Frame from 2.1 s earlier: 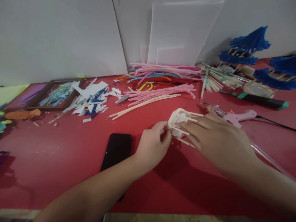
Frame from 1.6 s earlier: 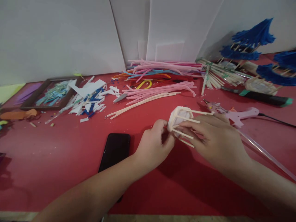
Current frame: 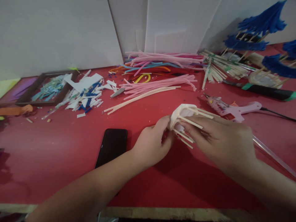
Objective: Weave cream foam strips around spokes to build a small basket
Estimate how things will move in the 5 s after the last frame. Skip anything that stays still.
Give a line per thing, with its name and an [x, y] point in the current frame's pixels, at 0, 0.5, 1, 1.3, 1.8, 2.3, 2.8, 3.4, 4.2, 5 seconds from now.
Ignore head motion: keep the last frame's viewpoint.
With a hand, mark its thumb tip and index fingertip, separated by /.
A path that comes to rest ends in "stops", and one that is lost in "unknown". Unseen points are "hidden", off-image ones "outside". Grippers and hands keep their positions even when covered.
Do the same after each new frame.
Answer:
left hand: [171, 132]/[176, 126] [173, 126]/[172, 138] [175, 132]/[177, 124] [175, 132]/[175, 126] [170, 126]/[171, 125] [172, 129]/[179, 127] [169, 125]/[177, 129] [167, 114]/[162, 111] [166, 115]/[161, 107] [117, 85]/[119, 81]
right hand: [186, 121]/[179, 121] [184, 122]/[180, 121] [182, 123]/[177, 124] [180, 126]/[172, 127] [189, 125]/[182, 129] [186, 123]/[178, 123] [185, 122]/[179, 122] [185, 121]/[181, 122] [185, 122]/[180, 123] [184, 124]/[178, 123]

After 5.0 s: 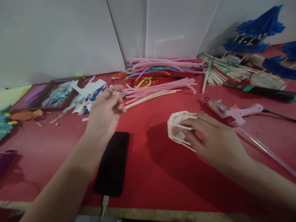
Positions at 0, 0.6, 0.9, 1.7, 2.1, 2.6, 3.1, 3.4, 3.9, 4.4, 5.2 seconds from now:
left hand: [119, 90]/[121, 87] [154, 123]/[151, 112] [175, 135]/[180, 127] [172, 134]/[180, 131] [172, 135]/[182, 127] [173, 137]/[184, 134] [169, 123]/[167, 125] [169, 122]/[165, 127] [151, 116]/[149, 123] [139, 107]/[143, 117] [139, 107]/[137, 108]
right hand: [184, 126]/[178, 125] [183, 128]/[177, 128] [187, 128]/[175, 126] [186, 128]/[181, 128] [188, 126]/[182, 131] [188, 123]/[183, 129] [188, 123]/[183, 130] [187, 124]/[182, 134] [188, 124]/[184, 133] [187, 124]/[182, 130] [188, 126]/[181, 131]

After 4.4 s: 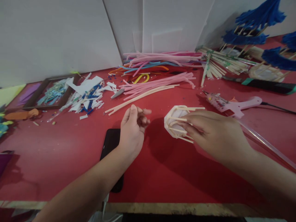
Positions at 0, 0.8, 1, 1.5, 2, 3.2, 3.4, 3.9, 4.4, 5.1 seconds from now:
small cream basket frame with spokes: [178, 121] [178, 122] [178, 123] [181, 123] [178, 124] [175, 119] [177, 119] [177, 115] [171, 109] [175, 113]
left hand: [136, 103]/[141, 113] [137, 103]/[135, 104] [175, 124]/[178, 122] [180, 127]/[184, 127] [174, 129]/[179, 129] [166, 121]/[168, 122] [168, 124]/[170, 124] [170, 120]/[168, 121] [163, 111]/[156, 116] [164, 119]/[164, 118]
right hand: [186, 119]/[181, 125] [186, 120]/[180, 126] [185, 120]/[181, 127] [181, 123]/[175, 127] [179, 127]/[173, 131] [192, 117]/[180, 118] [193, 116]/[183, 118] [196, 119]/[190, 103] [205, 122]/[191, 122] [236, 103]/[232, 101]

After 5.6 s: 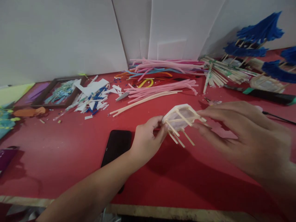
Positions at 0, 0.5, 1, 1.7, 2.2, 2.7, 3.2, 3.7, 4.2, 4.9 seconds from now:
small cream basket frame with spokes: [179, 118] [177, 119] [175, 116] [171, 112] [175, 113] [174, 119] [180, 123] stops
pink hot glue gun: [229, 125] [229, 125] [229, 125] [236, 114] [235, 125] [235, 136] [209, 141] [210, 139] [213, 138] [217, 135]
left hand: [166, 125]/[169, 124] [167, 124]/[169, 125] [166, 119]/[169, 118] [163, 116]/[161, 119] [166, 118]/[166, 118] [166, 121]/[168, 123] [172, 125]/[174, 126] [172, 125]/[173, 127] [175, 127]/[172, 128] [174, 128]/[173, 128]
right hand: [197, 121]/[198, 116] [187, 138]/[185, 140] [176, 141]/[173, 145] [225, 118]/[215, 113] unknown

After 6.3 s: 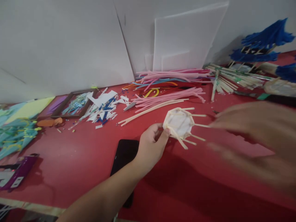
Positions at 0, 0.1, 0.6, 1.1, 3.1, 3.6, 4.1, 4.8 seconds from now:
small cream basket frame with spokes: [179, 123] [180, 123] [182, 126] [185, 128] [194, 138] [193, 136] [190, 134] [190, 138]
left hand: [172, 128]/[171, 128] [172, 129]/[173, 129] [173, 134]/[175, 133] [176, 137]/[175, 136] [186, 145]/[185, 156] [182, 144]/[179, 154] [181, 139]/[183, 140] [184, 143]/[181, 146]
right hand: [217, 141]/[212, 130] [183, 149]/[185, 147] [193, 135]/[189, 140] [188, 136]/[186, 139] [193, 142]/[187, 146] [192, 138]/[190, 140] [196, 135]/[190, 138] [191, 139]/[185, 138]

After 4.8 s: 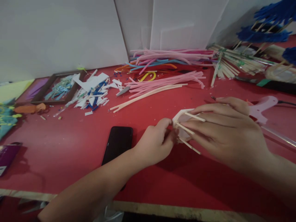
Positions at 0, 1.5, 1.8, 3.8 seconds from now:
small cream basket frame with spokes: [185, 125] [183, 125] [183, 125] [179, 119]
pink hot glue gun: [256, 110] [256, 110] [256, 110] [240, 135]
left hand: [178, 130]/[175, 133] [172, 128]/[170, 132] [173, 128]/[170, 132] [167, 120]/[166, 126]
right hand: [186, 126]/[180, 125] [183, 134]/[181, 139] [182, 133]/[179, 138] [247, 135]/[230, 124]

